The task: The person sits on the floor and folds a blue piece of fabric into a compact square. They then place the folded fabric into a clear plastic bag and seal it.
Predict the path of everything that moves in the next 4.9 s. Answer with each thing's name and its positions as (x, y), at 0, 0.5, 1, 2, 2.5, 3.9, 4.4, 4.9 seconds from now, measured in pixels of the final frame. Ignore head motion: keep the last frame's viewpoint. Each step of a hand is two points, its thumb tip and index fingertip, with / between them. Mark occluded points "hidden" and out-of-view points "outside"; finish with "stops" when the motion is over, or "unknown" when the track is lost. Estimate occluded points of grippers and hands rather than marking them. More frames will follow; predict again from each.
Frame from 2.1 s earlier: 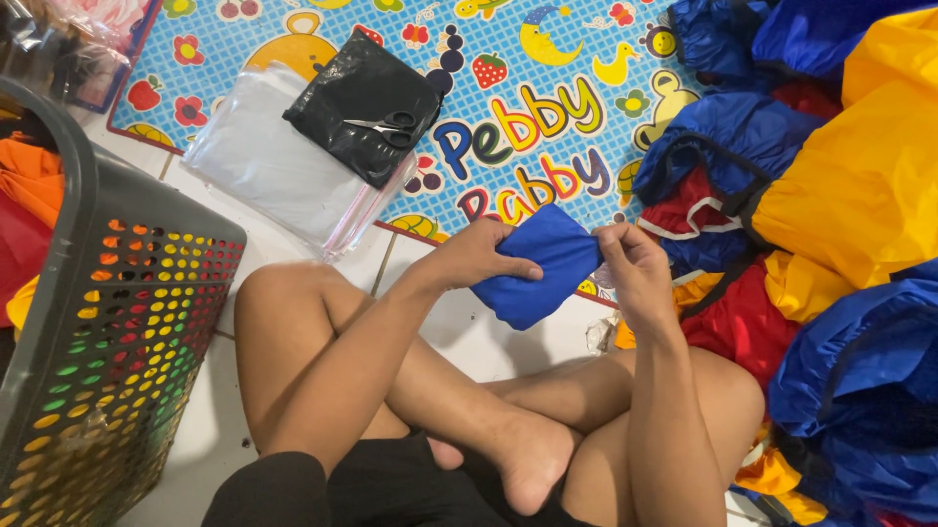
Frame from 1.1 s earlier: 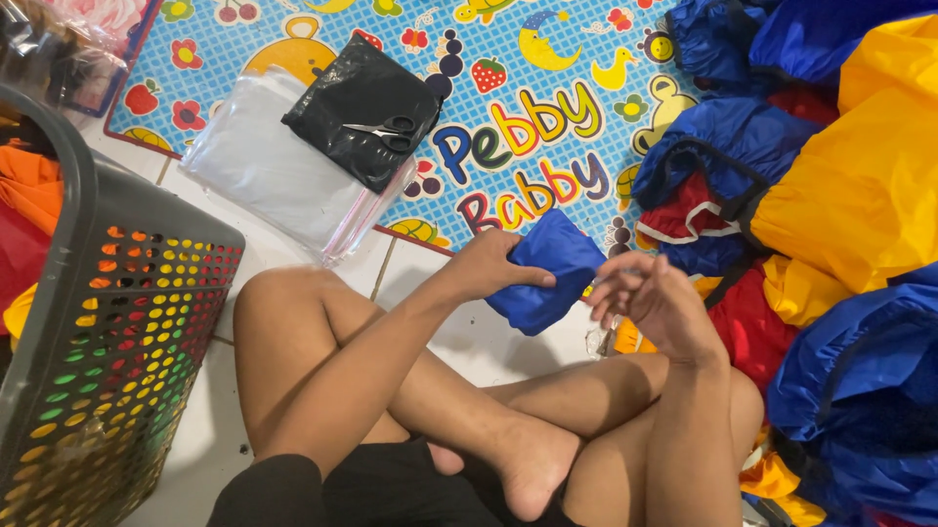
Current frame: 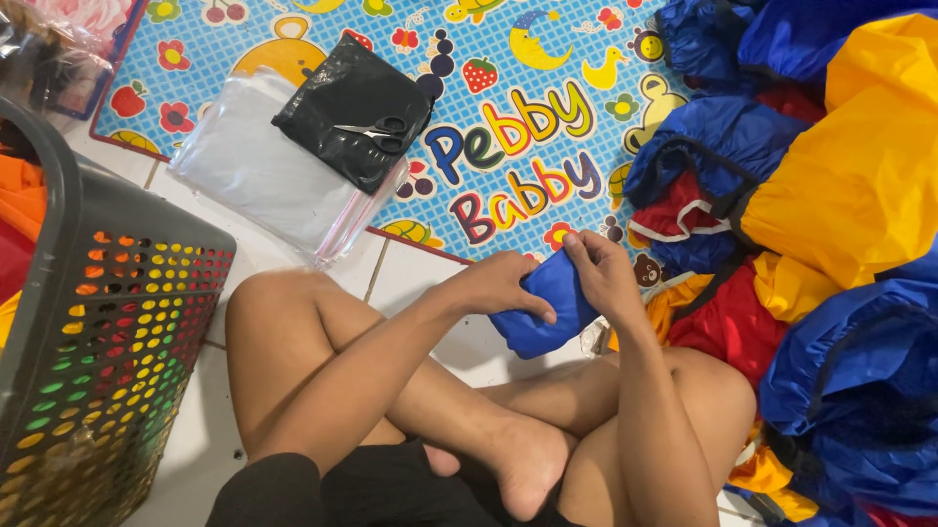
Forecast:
folded blue fabric: (545, 306) (507, 204) (485, 188) (526, 296) (581, 229) (528, 262) (524, 257) (534, 262)
left hand: (560, 315)/(541, 298) (498, 189)/(491, 207) (480, 174)/(476, 192) (537, 301)/(534, 275) (554, 240)/(532, 209) (505, 215)/(489, 218) (549, 275)/(545, 238) (545, 275)/(535, 229)
right hand: (567, 234)/(564, 259) (550, 251)/(555, 221) (576, 238)/(575, 235) (529, 255)/(539, 270) (626, 209)/(611, 233) (568, 237)/(569, 259) (563, 238)/(568, 254) (603, 233)/(591, 239)

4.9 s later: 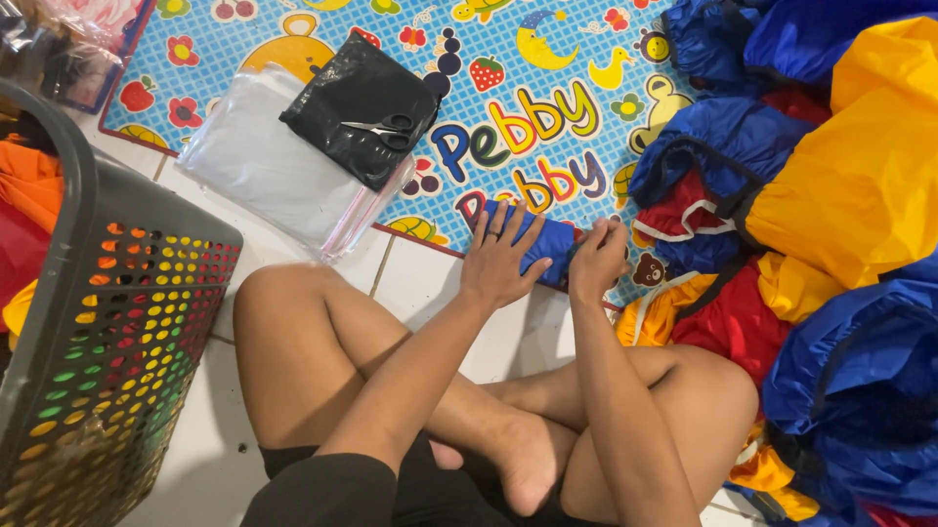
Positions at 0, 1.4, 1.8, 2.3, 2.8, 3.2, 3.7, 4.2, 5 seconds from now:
folded blue fabric: (539, 249) (529, 228) (530, 217) (526, 226) (522, 230) (525, 231) (531, 231) (545, 223) (532, 225)
left hand: (551, 261)/(541, 216) (526, 238)/(519, 198) (526, 226)/(522, 187) (522, 220)/(509, 179) (506, 213)/(498, 177) (532, 238)/(536, 190) (523, 215)/(536, 203) (539, 230)/(536, 239) (571, 234)/(575, 214)
right hand: (608, 221)/(596, 227) (533, 242)/(553, 210) (531, 231)/(552, 201) (532, 230)/(561, 200) (538, 233)/(558, 202) (537, 231)/(558, 201) (540, 226)/(561, 196) (558, 265)/(556, 245) (555, 274)/(544, 257)

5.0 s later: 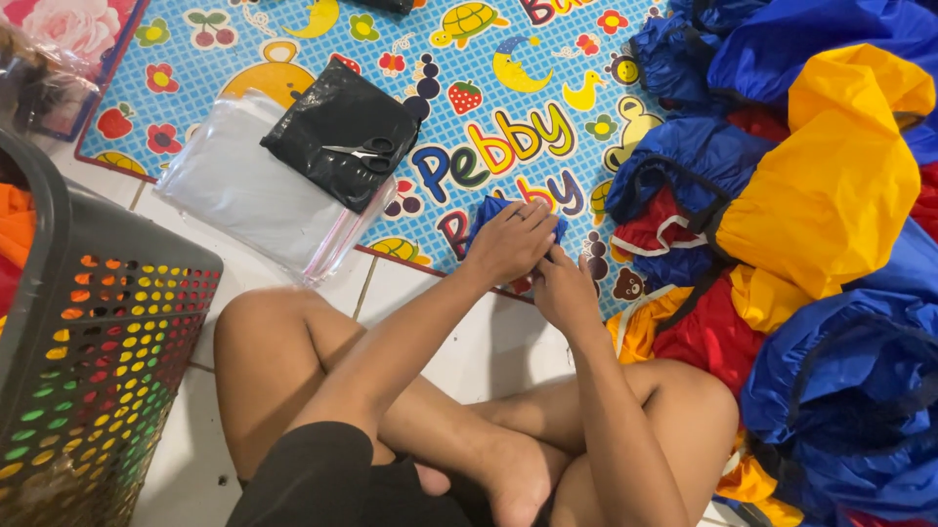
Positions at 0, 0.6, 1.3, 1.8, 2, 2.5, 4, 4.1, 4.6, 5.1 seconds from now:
left hand: (554, 237)/(557, 217) (524, 244)/(538, 206) (524, 245)/(523, 201) (500, 251)/(519, 186) (499, 250)/(517, 193) (504, 228)/(517, 190) (516, 221)/(506, 198) (511, 208)/(504, 185) (502, 229)/(510, 189) (508, 220)/(507, 197)
right hand: (540, 277)/(529, 261) (536, 232)/(545, 206) (536, 234)/(545, 204) (524, 219)/(533, 193) (526, 236)/(543, 214) (531, 235)/(536, 215) (528, 225)/(533, 214) (532, 223)/(536, 208) stops

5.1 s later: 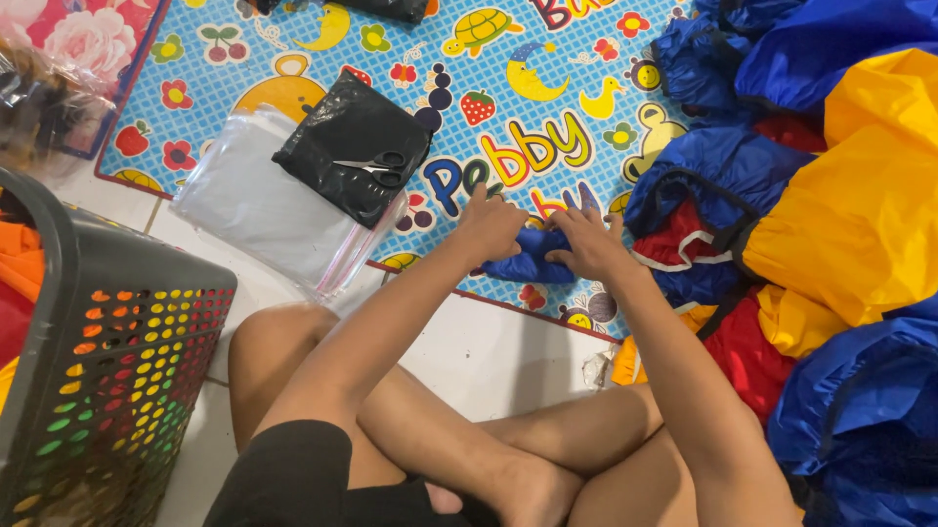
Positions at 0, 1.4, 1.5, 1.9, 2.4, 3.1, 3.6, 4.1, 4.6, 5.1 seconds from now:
folded blue fabric: (531, 256) (540, 262) (538, 262) (529, 273) (547, 216) (556, 226) (557, 229) (557, 226) (558, 226) (564, 229)
left hand: (522, 250)/(521, 224) (529, 259)/(532, 230) (523, 262)/(535, 228) (528, 266)/(527, 239) (526, 247)/(537, 223) (538, 251)/(538, 222) (525, 237)/(542, 215) (524, 237)/(542, 216) (520, 240)/(551, 208) (548, 237)/(566, 212)
right hand: (546, 257)/(551, 231) (552, 265)/(557, 220) (554, 262)/(546, 234) (545, 264)/(550, 248) (572, 250)/(562, 229) (553, 264)/(558, 237) (566, 260)/(569, 228) (560, 248)/(570, 228) (555, 250)/(559, 238) (547, 269)/(547, 262)

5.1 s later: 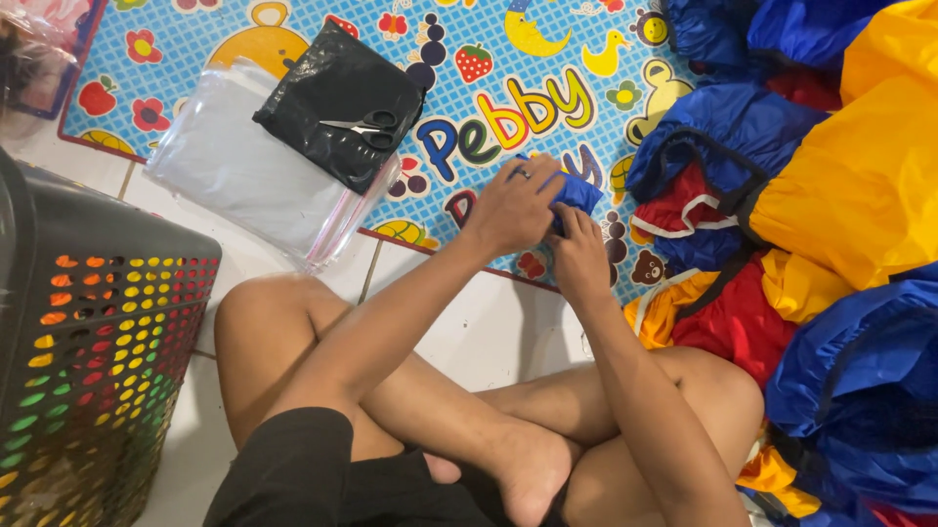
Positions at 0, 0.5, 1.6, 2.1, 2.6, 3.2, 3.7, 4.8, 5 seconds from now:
folded blue fabric: (564, 198) (567, 206) (552, 199) (545, 199) (537, 205) (563, 196) (550, 180) (534, 198) (562, 209)
left hand: (547, 206)/(567, 179) (575, 216)/(580, 165) (556, 225)/(554, 158) (553, 214)/(528, 156) (514, 177)/(504, 151) (565, 189)/(569, 151) (561, 185)/(560, 146) (396, 148)/(391, 157) (306, 172)/(313, 170)
right hand: (545, 240)/(545, 233) (612, 204)/(610, 199) (570, 191)/(580, 161) (562, 196)/(586, 164) (556, 195)/(587, 162) (570, 200)/(586, 165) (567, 189)/(587, 157) (533, 190)/(526, 175) (420, 244)/(412, 228)

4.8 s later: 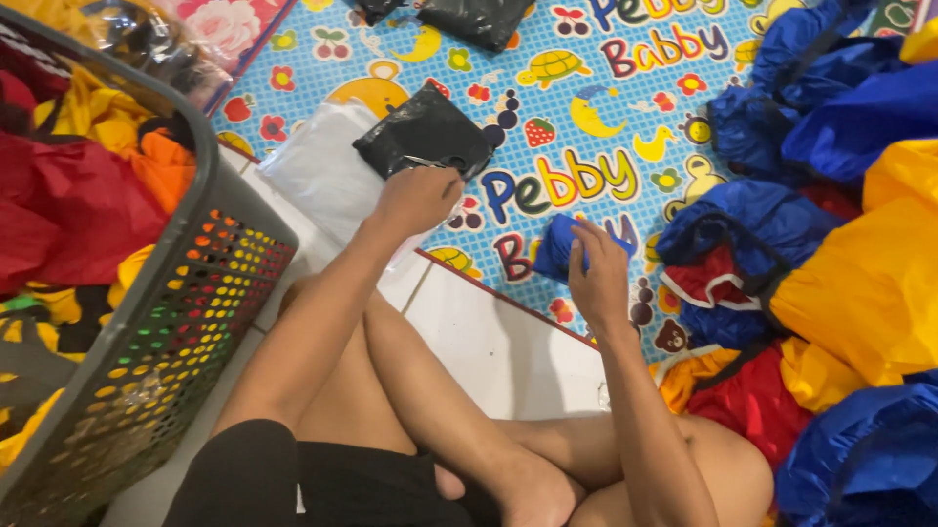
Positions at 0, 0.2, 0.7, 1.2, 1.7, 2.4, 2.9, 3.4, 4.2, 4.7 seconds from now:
folded blue fabric: (572, 252) (597, 266) stops
clear plastic bag: hidden hidden (374, 209) (369, 186) (501, 251) (559, 305) (549, 309) (573, 294) (562, 256) (565, 280)
left hand: (462, 185)/(454, 193) (378, 193)/(384, 193) (367, 211)/(376, 209) (309, 166)/(315, 136) (511, 262)/(523, 256) (557, 299)/(551, 295) (562, 283)/(560, 286) (573, 283)/(573, 282) (565, 324)/(580, 288) (563, 301)/(567, 281)
right hand: (573, 242)/(569, 228) (463, 271)/(459, 256) (410, 242)/(408, 239) (408, 170)/(410, 170) (588, 296)/(578, 296) (583, 292)/(558, 290) (599, 299)/(571, 288) (581, 295)/(580, 287) (575, 305)/(573, 295) (602, 308)/(595, 310)

